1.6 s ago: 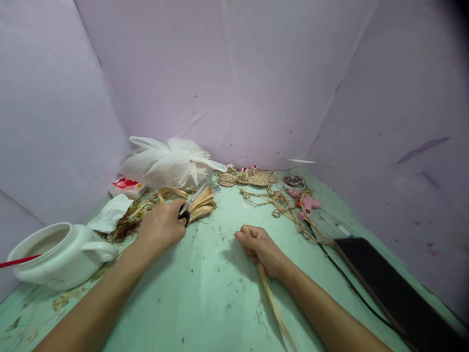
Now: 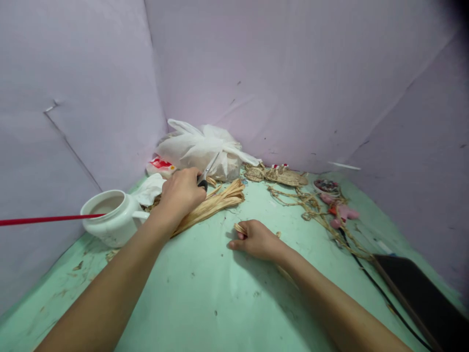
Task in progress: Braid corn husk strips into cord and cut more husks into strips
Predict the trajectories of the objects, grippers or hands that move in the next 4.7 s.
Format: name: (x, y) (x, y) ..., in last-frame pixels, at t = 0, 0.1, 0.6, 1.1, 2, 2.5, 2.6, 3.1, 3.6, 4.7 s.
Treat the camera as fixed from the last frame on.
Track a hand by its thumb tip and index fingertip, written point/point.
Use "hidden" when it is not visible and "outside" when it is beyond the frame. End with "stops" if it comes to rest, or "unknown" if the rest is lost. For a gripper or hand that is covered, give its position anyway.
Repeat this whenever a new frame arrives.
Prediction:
black-handled scissors: (204, 179) (200, 178) (205, 179) (212, 168) (260, 223) (258, 227) (258, 227) (204, 176) (195, 179) (296, 280)
bunch of corn husk strips: (277, 264) (285, 269) (292, 260) (283, 256) (333, 255) (330, 255) (329, 255) (331, 257) (325, 257) (286, 253)
left hand: (198, 187)/(200, 181) (196, 188)/(198, 182) (201, 186)/(203, 179) (211, 179)/(211, 169) (268, 234)/(270, 230) unknown
right hand: (232, 246)/(244, 241) (241, 235)/(256, 234) (262, 217)/(268, 218) (271, 202)/(262, 206) (293, 206)/(286, 216) (283, 211)/(284, 225) (284, 211)/(286, 226) (281, 212)/(288, 221) (276, 210)/(284, 219) (273, 208)/(266, 207)

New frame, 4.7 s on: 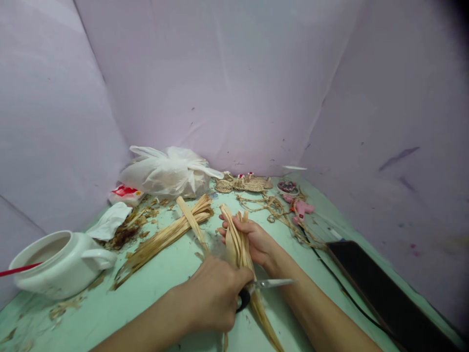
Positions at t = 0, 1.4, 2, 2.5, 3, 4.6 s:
black-handled scissors: (253, 287) hidden (218, 238) (216, 237) (185, 214) (214, 239)
bunch of corn husk strips: (244, 262) (259, 251) (258, 255) (258, 259) (260, 265) (257, 261)
narrow corn husk strip: (193, 223) (193, 223) (193, 223) (193, 223) (194, 233) hidden
right hand: (230, 220)/(224, 220) (233, 215)/(244, 231) (233, 220)/(243, 232) (231, 225)/(243, 236) (237, 215)/(253, 222) (230, 227)/(232, 234)

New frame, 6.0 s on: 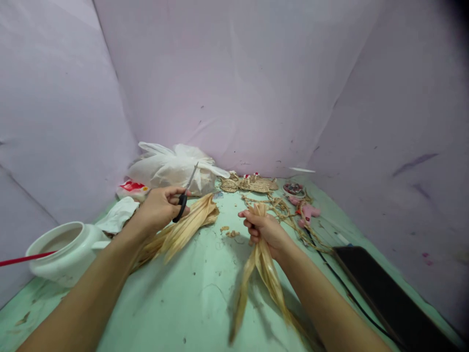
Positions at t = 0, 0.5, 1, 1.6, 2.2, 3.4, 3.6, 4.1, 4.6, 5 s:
black-handled scissors: (184, 198) (212, 218) (216, 217) (184, 211) (215, 230) (217, 241) (216, 244) (216, 244) (168, 204) (178, 207)
bunch of corn husk strips: (262, 258) (252, 260) (254, 267) (267, 260) (267, 255) (269, 258) (269, 260) (268, 261) (267, 253) (272, 250)
wide corn husk: (187, 227) (217, 249) (237, 267) (175, 261) (168, 267) (168, 267) (168, 267) (168, 267) (168, 267) (164, 263)
left hand: (192, 210)/(192, 194) (218, 236)/(219, 218) (225, 234)/(221, 221) (191, 216)/(190, 215) (221, 241)/(220, 242) (215, 257)/(227, 244) (219, 258)/(226, 246) (216, 259)/(227, 243) (176, 212)/(172, 205) (179, 214)/(179, 210)
right hand: (242, 212)/(242, 215) (237, 219)/(243, 221) (229, 226)/(236, 227) (241, 214)/(248, 224) (244, 218)/(250, 215) (242, 231)/(246, 226) (243, 230)/(247, 225) (240, 234)/(244, 228) (245, 215)/(248, 214) (257, 199)/(263, 207)

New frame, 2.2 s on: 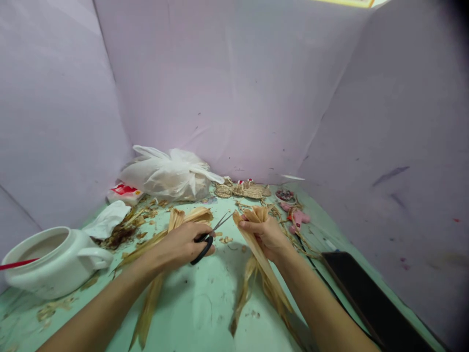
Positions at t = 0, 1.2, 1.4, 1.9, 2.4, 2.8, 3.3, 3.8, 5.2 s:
black-handled scissors: (210, 236) (210, 247) (210, 250) (209, 251) (162, 209) (172, 212) (209, 224) (207, 226) (175, 210)
bunch of corn husk strips: (260, 261) (262, 265) (262, 267) (261, 267) (260, 259) (264, 256) (242, 277) (251, 277) (269, 284)
wide corn husk: (158, 274) (158, 274) (158, 274) (158, 274) (158, 274) (155, 271) (204, 279) (220, 293) (164, 268)
left hand: (215, 247)/(213, 248) (209, 263)/(221, 250) (212, 265)/(220, 252) (209, 266)/(221, 249) (170, 217)/(166, 210) (173, 219)/(173, 215) (216, 236)/(215, 222) (211, 241)/(212, 224) (174, 218)/(177, 213)
right hand: (238, 224)/(244, 221) (236, 237)/(240, 232) (236, 236)/(241, 231) (233, 240)/(238, 235) (239, 221)/(242, 220) (251, 206)/(257, 213) (218, 237)/(230, 236) (226, 236)/(235, 232) (236, 249)/(236, 244)

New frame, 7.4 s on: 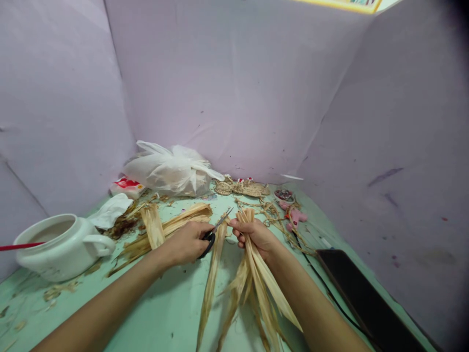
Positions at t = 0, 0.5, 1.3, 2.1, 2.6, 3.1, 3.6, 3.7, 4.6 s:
black-handled scissors: (213, 233) (204, 221) (202, 215) (205, 222) (207, 232) (207, 230) (207, 228) (197, 214) (189, 203)
bunch of corn husk strips: (253, 266) (255, 272) (265, 281) (260, 258) (260, 264) (266, 265) (268, 266) (266, 265) (241, 270)
wide corn husk: (155, 231) (155, 231) (155, 231) (155, 231) (155, 231) (155, 231) (155, 231) (155, 231) (186, 251)
tapered corn husk strip: (212, 278) (212, 278) (238, 280) hidden hidden hidden hidden hidden hidden
left hand: (208, 245)/(216, 248) (206, 232)/(210, 225) (209, 229)/(207, 217) (209, 233)/(210, 227) (207, 241)/(208, 242) unknown
right hand: (228, 220)/(234, 225) (224, 226)/(236, 233) (226, 256)/(232, 249) (239, 216)/(243, 217) (233, 218)/(240, 223) (234, 222)/(242, 227) (233, 223)/(242, 227) (234, 219)/(242, 226) (227, 223)/(227, 221)

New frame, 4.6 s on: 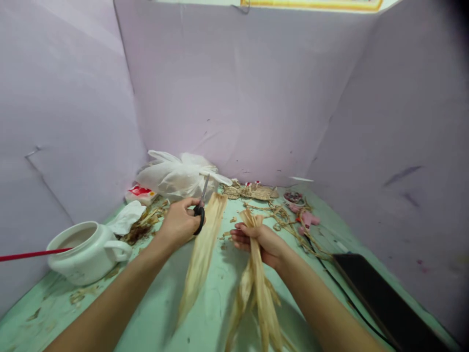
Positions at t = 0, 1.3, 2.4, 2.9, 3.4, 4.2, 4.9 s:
black-handled scissors: (201, 207) (212, 220) hidden (217, 228) (186, 214) (204, 213) (211, 219)
bunch of corn husk strips: (256, 274) (284, 259) (280, 258) (282, 263) (268, 266) (247, 271) (245, 274)
frayed corn husk: hidden hidden hidden hidden (189, 228) (205, 260) (216, 260)
left hand: (206, 218)/(204, 206) (218, 229)/(217, 231) unknown
right hand: (239, 227)/(238, 224) (260, 220)/(259, 220) (249, 221)/(259, 231) (246, 226)/(255, 234) unknown

